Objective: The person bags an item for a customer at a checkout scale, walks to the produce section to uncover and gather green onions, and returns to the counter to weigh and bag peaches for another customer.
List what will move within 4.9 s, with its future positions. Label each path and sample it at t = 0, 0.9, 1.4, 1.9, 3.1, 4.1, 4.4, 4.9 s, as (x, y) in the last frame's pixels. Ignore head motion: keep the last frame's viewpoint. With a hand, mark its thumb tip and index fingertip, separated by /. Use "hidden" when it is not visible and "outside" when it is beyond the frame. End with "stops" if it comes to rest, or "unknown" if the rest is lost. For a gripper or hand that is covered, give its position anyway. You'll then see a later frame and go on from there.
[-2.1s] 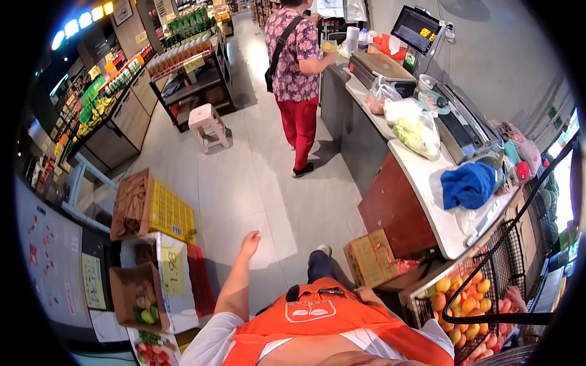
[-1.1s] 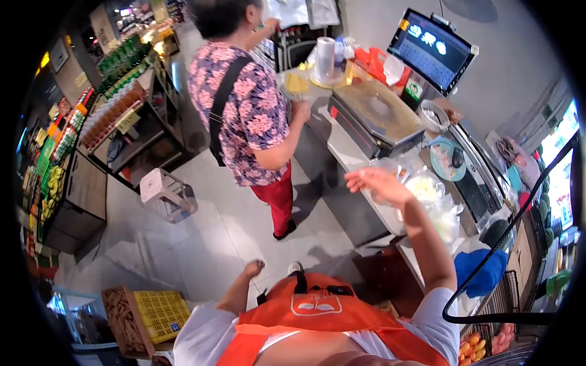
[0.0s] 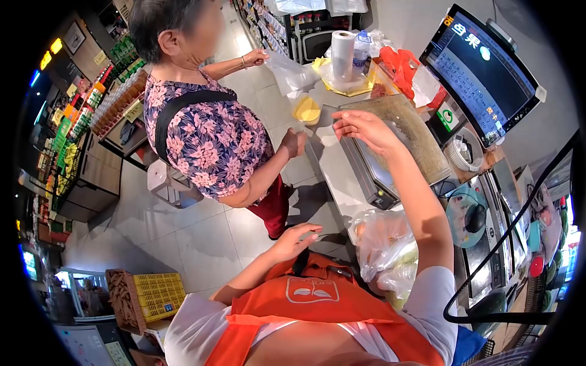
clear plastic bag for yellow grain: (291, 73) (291, 73) (282, 90) (293, 112) (300, 173) (299, 161) (297, 145) (295, 132)
left hand: (316, 236)/(321, 228) (297, 94)/(265, 98) (288, 95)/(278, 100) (285, 105)/(296, 113) (264, 193)/(264, 194) (257, 161)/(266, 156) (252, 136)/(269, 135) (245, 125)/(263, 121)
right hand: (345, 115)/(334, 118) (349, 129)/(339, 133) (384, 169)/(374, 170) (342, 133)/(328, 138) (337, 149)/(337, 154) (343, 142)/(334, 142) (347, 117)/(331, 118) (341, 107)/(328, 107)

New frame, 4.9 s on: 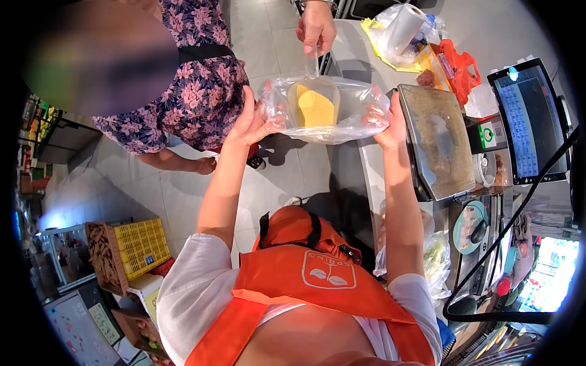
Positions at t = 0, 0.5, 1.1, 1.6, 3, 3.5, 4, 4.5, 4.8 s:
clear plastic bag for yellow grain: (322, 112) (326, 112) (326, 155) (468, 154) (459, 138) stops
left hand: (246, 88)/(274, 83) (256, 87)/(280, 85) (296, 130)/(302, 128) (477, 129)/(479, 121) (374, 155)/(353, 136) (371, 158)/(351, 139) (374, 157)/(352, 139) (384, 150)/(364, 131) (429, 113)/(414, 94)
right hand: (397, 94)/(379, 88) (394, 100)/(384, 90) (373, 154)/(365, 150) (514, 200)/(507, 188) (483, 227)/(492, 227) (484, 227)/(491, 226) (483, 225)/(490, 224) (487, 223)/(495, 227) (457, 213)/(454, 210)

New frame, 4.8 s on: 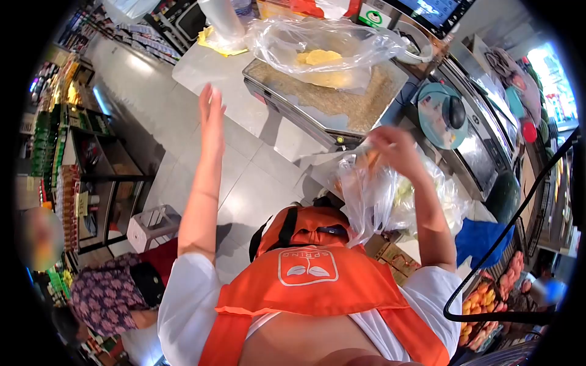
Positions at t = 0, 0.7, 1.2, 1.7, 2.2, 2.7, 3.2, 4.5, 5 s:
clear plastic bag for yellow grain: (322, 53) (324, 55) (301, 56) (305, 57) (304, 57) (342, 63) (379, 267) (409, 302) (402, 303)
left hand: (215, 93)/(209, 86) (257, 5)/(257, 14) (228, 15)/(206, 16) (261, 18)/(264, 17) (245, 24)/(250, 22) outside/(202, 13) (439, 247)/(452, 222) (422, 317)/(437, 311) (418, 322)/(418, 317)
right hand: (373, 139)/(370, 137) (343, 151)/(349, 152) (334, 160)/(340, 166) (319, 82)/(325, 85) (361, 43)/(352, 51) (491, 26)/(462, 25) outside/(501, 356) (428, 328)/(432, 322) (435, 319)/(433, 312)

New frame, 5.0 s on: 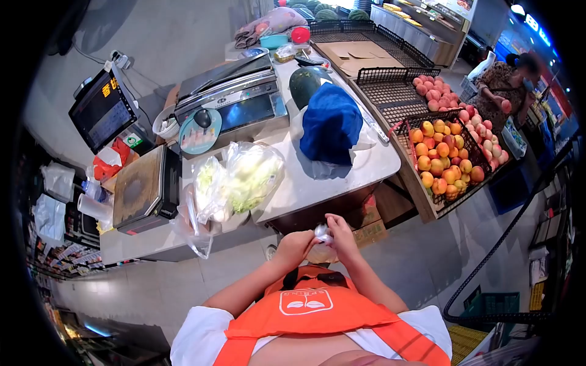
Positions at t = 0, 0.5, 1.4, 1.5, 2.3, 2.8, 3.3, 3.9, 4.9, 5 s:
clear plastic bag for yellow grain: (321, 245) (323, 243) (338, 242) (333, 239) (303, 246) (308, 235) (274, 239) (295, 173) (298, 152) (298, 152)
left hand: (317, 241)/(312, 237) (317, 235)/(322, 237) (318, 239)/(320, 235) (309, 229)/(309, 228) (315, 231)/(315, 226) (311, 234)/(306, 219) (306, 238)/(301, 231) (301, 161)/(306, 159) (248, 115)/(232, 113) (261, 106)/(243, 97)
right hand: (330, 218)/(325, 216) (325, 243)/(332, 236) (343, 219)/(340, 221) (367, 215)/(362, 217) (316, 237)/(318, 233) (316, 217)/(319, 218) (278, 245)/(276, 242) (335, 213)/(342, 185) (318, 237)/(332, 228) (322, 245)/(336, 237)

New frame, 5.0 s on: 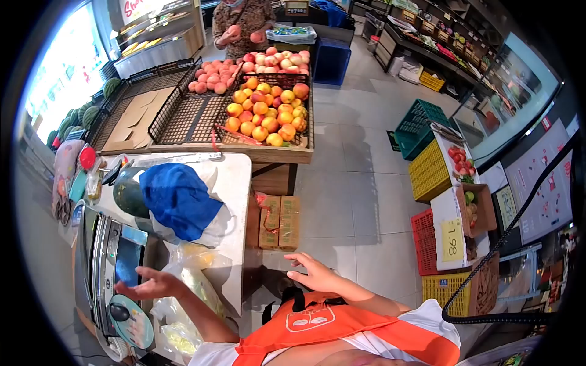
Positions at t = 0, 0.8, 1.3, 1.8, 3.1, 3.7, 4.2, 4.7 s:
left hand: (136, 269)/(120, 281) (401, 258)/(403, 244) (333, 257)/(327, 256) (396, 161)/(394, 160) (366, 111)/(363, 114) (383, 72)/(380, 73) (372, 71)/(369, 73) (363, 28)/(361, 25)
right hand: (289, 275)/(287, 258) (413, 305)/(413, 308) (414, 261)/(413, 264) (431, 196)/(430, 198) (411, 103)/(411, 104) (411, 80)/(410, 82) (395, 58)/(394, 59) (401, 63)/(400, 65)

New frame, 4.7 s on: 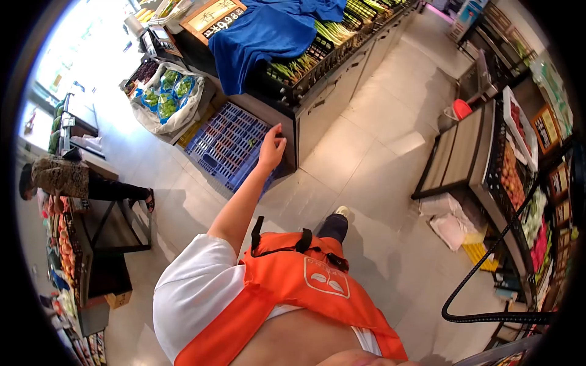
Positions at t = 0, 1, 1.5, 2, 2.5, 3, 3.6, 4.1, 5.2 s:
large blue cover cloth: (261, 37) (261, 37) (277, 19) (287, 5) outside outside outside stops
small bunch of green onions: hidden (334, 28) (334, 28) (334, 28) (334, 28) (334, 28) (324, 17) (319, 26) (320, 31)
left hand: (282, 141)/(278, 127) (321, 14)/(317, 9) (304, 23)/(301, 18) outside outside (246, 15)/(237, 16) (335, 12)/(324, 11) (324, 18)/(326, 20) (331, 23)/(330, 26)
right hand: (354, 288)/(351, 288) (373, 89)/(369, 89) (348, 9)/(340, 10) (316, 1)/outside outside outside (333, 19)/(331, 16) (338, 16)/(334, 18) (338, 24)/(337, 24)

